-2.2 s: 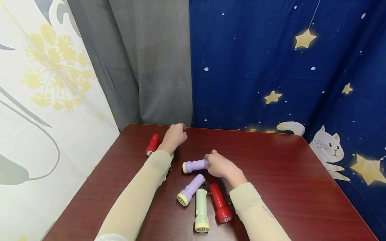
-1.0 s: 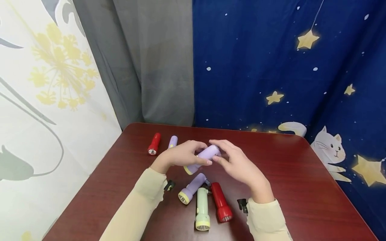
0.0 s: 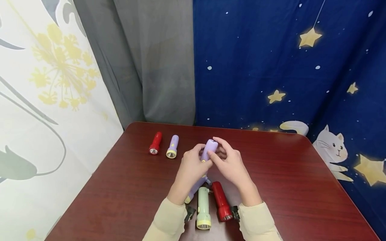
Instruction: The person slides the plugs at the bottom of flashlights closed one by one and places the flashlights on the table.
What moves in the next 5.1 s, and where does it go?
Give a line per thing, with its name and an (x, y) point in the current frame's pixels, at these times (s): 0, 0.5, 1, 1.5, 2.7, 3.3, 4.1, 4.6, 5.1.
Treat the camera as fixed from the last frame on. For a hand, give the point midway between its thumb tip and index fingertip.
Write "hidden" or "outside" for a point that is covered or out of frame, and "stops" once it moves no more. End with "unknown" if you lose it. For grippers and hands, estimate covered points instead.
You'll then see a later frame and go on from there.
purple flashlight with yellow rim: (207, 155) (206, 157) (207, 159) (207, 161) (207, 161) (208, 162) stops
left hand: (206, 153) (203, 155) (204, 157) (204, 159) (204, 160) stops
right hand: (207, 146) (203, 148) (202, 149) (202, 151) (203, 152) stops

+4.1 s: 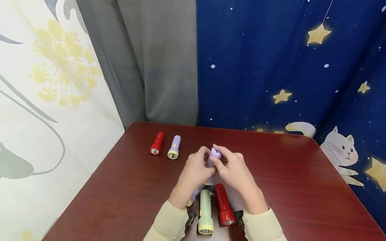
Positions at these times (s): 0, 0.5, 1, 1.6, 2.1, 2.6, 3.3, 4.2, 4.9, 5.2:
purple flashlight with yellow rim: (212, 165) (211, 166) (210, 167) (208, 167) (208, 168) (209, 165) (206, 157) (191, 145) stops
left hand: (210, 162) (208, 163) (208, 164) (206, 165) (206, 165) (206, 162) (205, 153) (189, 139) stops
right hand: (208, 153) (207, 154) (207, 155) (204, 156) (205, 157) (205, 154) (209, 154) (206, 166) (207, 170) (210, 178)

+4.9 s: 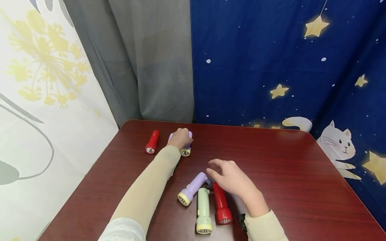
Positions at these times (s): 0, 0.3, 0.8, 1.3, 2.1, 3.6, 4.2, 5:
red flashlight: (221, 204) (221, 204) (221, 204) (221, 204) (226, 198) (221, 181) (216, 177) (212, 176)
left hand: (186, 139) (186, 140) (186, 140) (187, 137) (185, 146) (208, 165) (211, 171) (206, 165)
right hand: (204, 169) (208, 177) (212, 185) (213, 195) (218, 189) (215, 167) (209, 160) (208, 158)

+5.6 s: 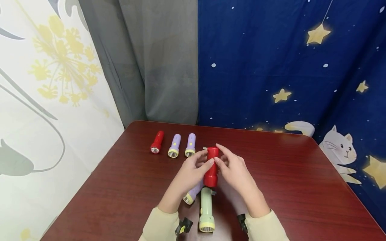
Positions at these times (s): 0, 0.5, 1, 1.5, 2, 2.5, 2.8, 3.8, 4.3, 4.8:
red flashlight: (212, 167) (213, 155) (212, 155) (210, 157) (210, 159) (209, 161) stops
left hand: (208, 156) (209, 143) (206, 142) (207, 144) (207, 145) (208, 147) stops
right hand: (212, 152) (213, 142) (211, 142) (209, 144) (207, 145) (208, 147) (209, 148) (208, 149) (208, 151) (209, 152)

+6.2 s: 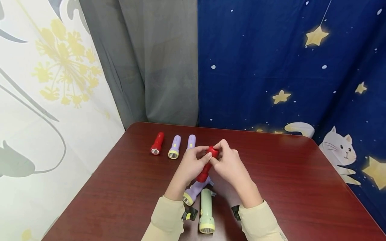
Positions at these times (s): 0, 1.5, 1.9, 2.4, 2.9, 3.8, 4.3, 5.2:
red flashlight: (207, 165) (206, 160) (205, 159) (206, 157) (215, 145) (206, 137) (204, 144) (205, 148)
left hand: (208, 151) (202, 144) (199, 143) (200, 144) (198, 147) (198, 167) (199, 175) (199, 180)
right hand: (208, 154) (203, 154) (200, 163) (203, 161) (212, 148) (203, 141) (202, 145) (204, 147)

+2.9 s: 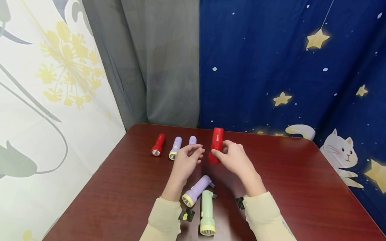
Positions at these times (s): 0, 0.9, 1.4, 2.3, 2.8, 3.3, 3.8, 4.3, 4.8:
red flashlight: (217, 146) (208, 138) (205, 146) (206, 149) (206, 149) (207, 148) (207, 148) (207, 148) hidden
purple flashlight with yellow rim: (197, 191) (197, 191) (198, 190) (198, 190) (197, 190) (194, 181) (192, 153) (201, 142) (205, 139)
left hand: (199, 148) (199, 169) (200, 176) (200, 181) (201, 183) (196, 169) (192, 140) (196, 129) (199, 132)
right hand: (213, 149) (204, 142) (203, 147) (205, 148) (206, 151) (210, 146) (208, 142) (202, 148) (202, 147)

